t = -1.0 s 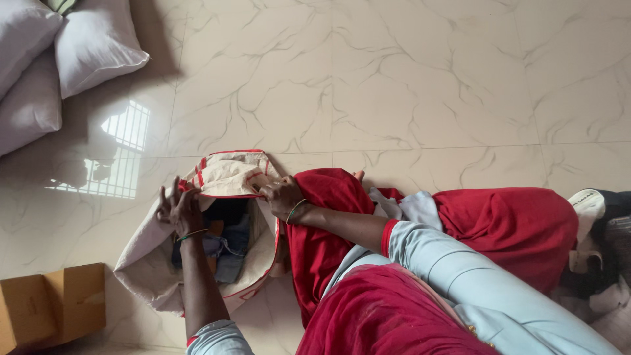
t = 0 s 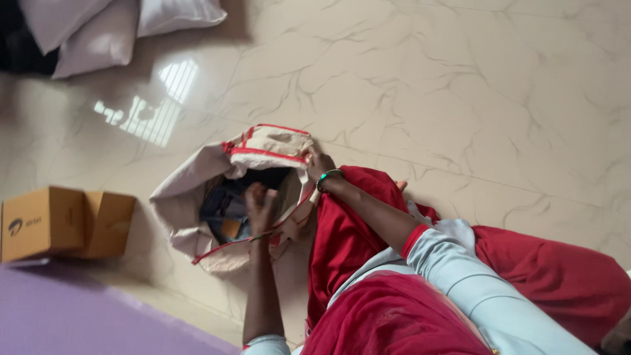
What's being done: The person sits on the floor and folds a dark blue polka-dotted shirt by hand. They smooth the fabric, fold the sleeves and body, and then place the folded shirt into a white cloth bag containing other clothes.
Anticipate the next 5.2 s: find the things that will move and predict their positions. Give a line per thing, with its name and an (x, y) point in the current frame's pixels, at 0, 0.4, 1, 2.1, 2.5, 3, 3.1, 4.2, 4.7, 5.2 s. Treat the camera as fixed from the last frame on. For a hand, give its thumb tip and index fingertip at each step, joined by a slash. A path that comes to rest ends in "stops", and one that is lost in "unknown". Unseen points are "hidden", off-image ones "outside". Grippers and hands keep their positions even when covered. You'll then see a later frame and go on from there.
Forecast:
white cloth bag with red trim: (237, 199) (235, 200) (214, 222) (387, 241) stops
white shirt: outside outside outside outside hidden hidden hidden (580, 299) (548, 211) (478, 184)
left hand: (273, 190)/(259, 183) (303, 228)/(289, 224) (270, 194)/(258, 193) (391, 149)/(392, 138) (419, 189)/(419, 171) (421, 185)/(420, 175) (423, 184)/(421, 173) (462, 229)/(463, 213) (343, 95)/(338, 88) (437, 202)/(429, 136)

